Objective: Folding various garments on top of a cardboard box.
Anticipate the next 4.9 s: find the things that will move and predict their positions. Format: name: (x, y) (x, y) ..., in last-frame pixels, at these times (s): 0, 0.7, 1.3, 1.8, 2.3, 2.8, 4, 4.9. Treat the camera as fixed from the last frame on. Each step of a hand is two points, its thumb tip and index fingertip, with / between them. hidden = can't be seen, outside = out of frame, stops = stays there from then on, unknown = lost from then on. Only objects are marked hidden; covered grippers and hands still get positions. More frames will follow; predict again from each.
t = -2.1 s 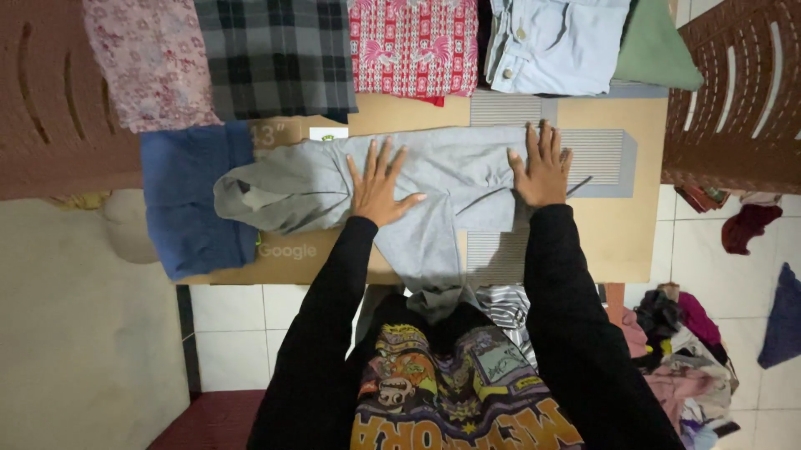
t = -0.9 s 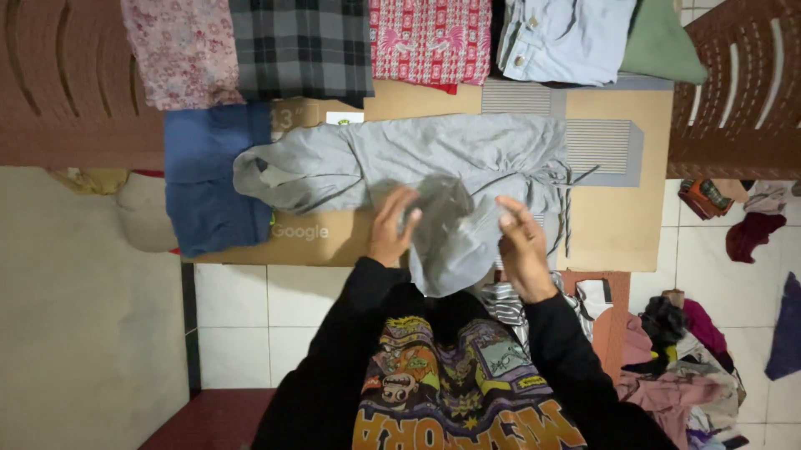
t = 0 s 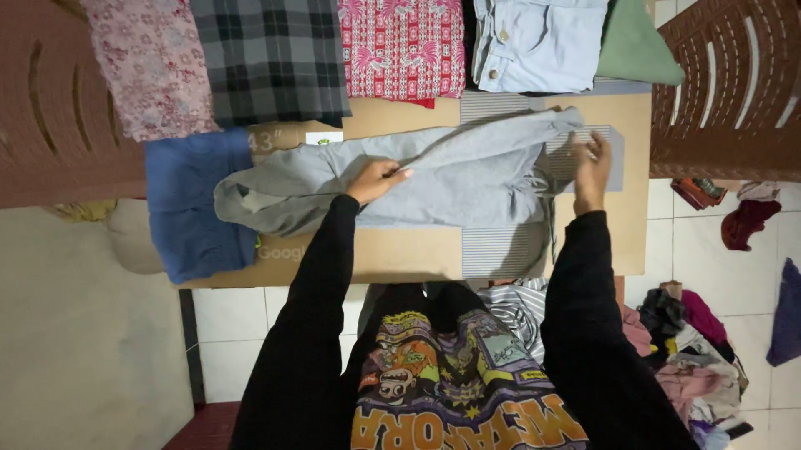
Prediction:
light grey hoodie: (416, 183) (415, 184) (422, 179) (424, 183) (414, 185) (407, 181) stops
left hand: (409, 175)/(396, 180) (383, 217)/(374, 211) (386, 141)/(377, 143) (378, 143)/(355, 149) (480, 211)/(489, 176) (482, 215)/(489, 178) (412, 157)/(407, 145) (401, 148)/(399, 150)
right hand: (578, 141)/(596, 132) (659, 118)/(658, 129) (629, 148)/(633, 145) (645, 156)/(654, 144) (604, 178)/(596, 185) (616, 159)/(603, 146) (498, 151)/(518, 130) (515, 149)/(516, 154)

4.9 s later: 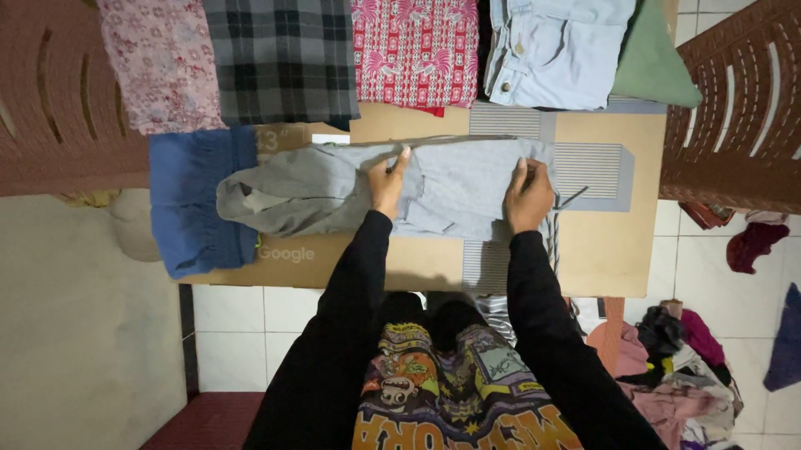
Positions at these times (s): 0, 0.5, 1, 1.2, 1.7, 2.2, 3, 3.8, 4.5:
light grey hoodie: (407, 190) (409, 186) (413, 184) (413, 184) (406, 185) (404, 184) (404, 187) (391, 189) (409, 193)
left hand: (407, 154)/(404, 154) (426, 164)/(414, 137) (429, 180)/(417, 146) (336, 183)/(308, 166) (280, 211)/(263, 221) (273, 202)/(261, 213) (262, 193)/(253, 184) (232, 197)/(218, 190) (257, 207)/(224, 208)
right hand: (523, 161)/(524, 165) (484, 161)/(506, 136) (478, 175)/(497, 149) (491, 175)/(509, 152) (493, 174)/(508, 151) (496, 176)/(511, 153) (455, 182)/(465, 153) (483, 180)/(494, 157) (485, 183)/(495, 159)

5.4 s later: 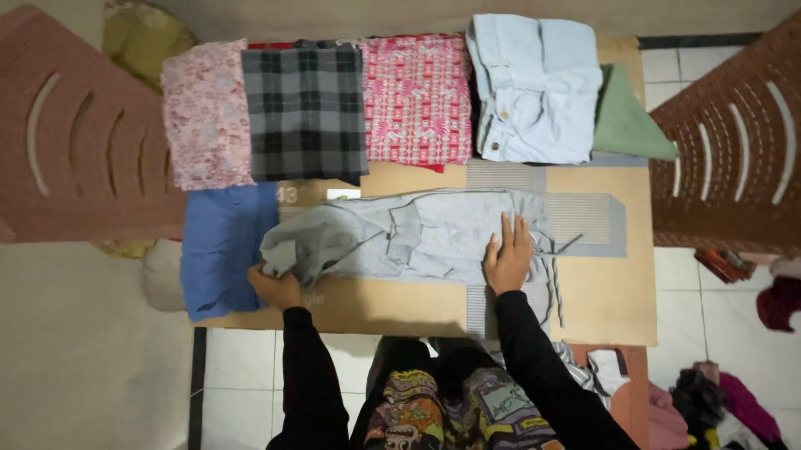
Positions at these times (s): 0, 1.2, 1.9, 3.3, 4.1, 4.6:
left hand: (278, 267)/(264, 264) (319, 262)/(287, 247) (326, 262)/(292, 249) (243, 263)/(251, 256) (392, 232)/(385, 221) (341, 243)/(320, 239)
right hand: (493, 238)/(504, 215) (492, 237)/(502, 215) (495, 236)/(504, 215) (486, 234)/(490, 214) (445, 217)/(424, 208) (439, 212)/(438, 198)

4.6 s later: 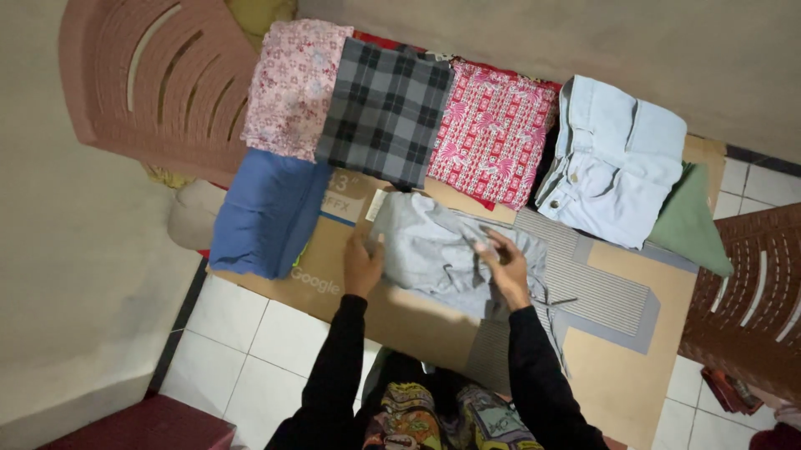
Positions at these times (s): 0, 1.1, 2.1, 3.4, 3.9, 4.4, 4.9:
light grey hoodie: (453, 254) (442, 252) (440, 265) (449, 261) (451, 264) (458, 264) (470, 269)
left hand: (382, 239)/(363, 229) (377, 248)/(376, 242) (388, 287)/(376, 247) (383, 250)/(376, 249) (385, 251)/(376, 251) (383, 245)/(385, 252) (412, 241)/(395, 233)
right hand: (487, 244)/(489, 230) (521, 246)/(513, 235) (522, 258)/(518, 252) (513, 269)/(524, 280) (517, 272)/(501, 266) (523, 265)/(508, 260) (541, 271)/(540, 275)

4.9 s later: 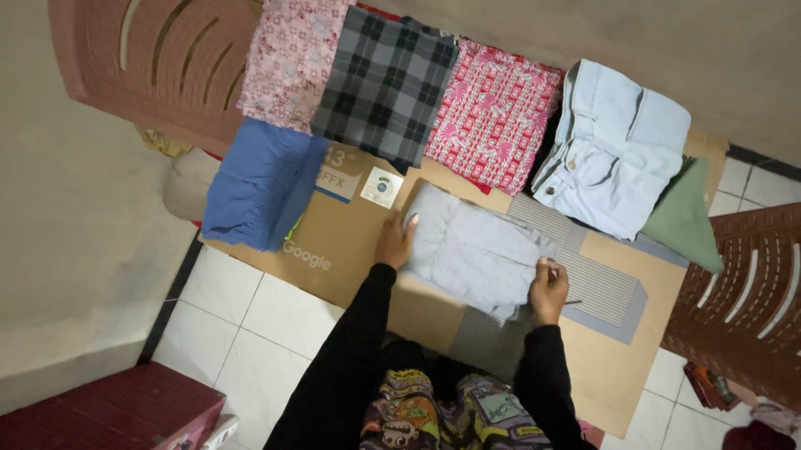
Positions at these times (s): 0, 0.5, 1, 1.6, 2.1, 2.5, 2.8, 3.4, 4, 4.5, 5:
left hand: (416, 221)/(399, 211) (403, 224)/(399, 223) (426, 198)/(422, 194) (454, 251)/(463, 223) (432, 234)/(432, 205) (450, 249)/(447, 219) (431, 264)/(432, 230) (462, 242)/(471, 216) (424, 247)/(422, 222) (420, 231)/(418, 205) (414, 235)/(412, 206)
right hand: (543, 259)/(542, 263) (539, 253)/(545, 256) (488, 252)/(504, 230) (458, 247)/(471, 224) (499, 265)/(526, 241) (485, 253)/(502, 231) (479, 262)/(496, 238) (460, 245)/(473, 221) (478, 252)/(488, 226) (519, 277)/(540, 260) (523, 282)/(553, 268)

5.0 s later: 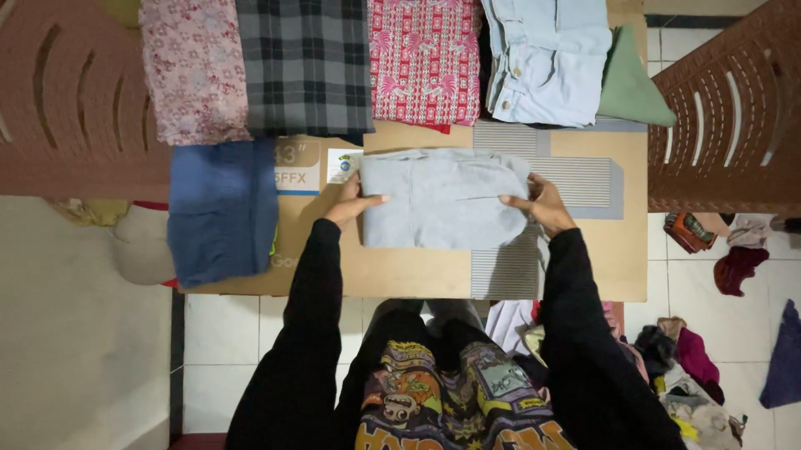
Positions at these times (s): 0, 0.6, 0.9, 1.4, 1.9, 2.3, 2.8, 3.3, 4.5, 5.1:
left hand: (386, 198)/(373, 172) (354, 242)/(374, 225) (412, 205)/(408, 177) (416, 186)/(410, 160) (397, 155)/(393, 154) (399, 157)/(394, 154) (394, 155)/(390, 154) (403, 206)/(396, 177) (414, 259)/(426, 219) (424, 213)/(422, 181)
right hand: (504, 200)/(526, 176) (523, 239)/(514, 224) (451, 204)/(459, 178) (512, 163)/(522, 162) (528, 161)/(532, 169) (532, 155)/(536, 165) (523, 152)/(525, 161) (486, 194)/(496, 173) (510, 221)/(522, 225) (450, 207)/(464, 177)

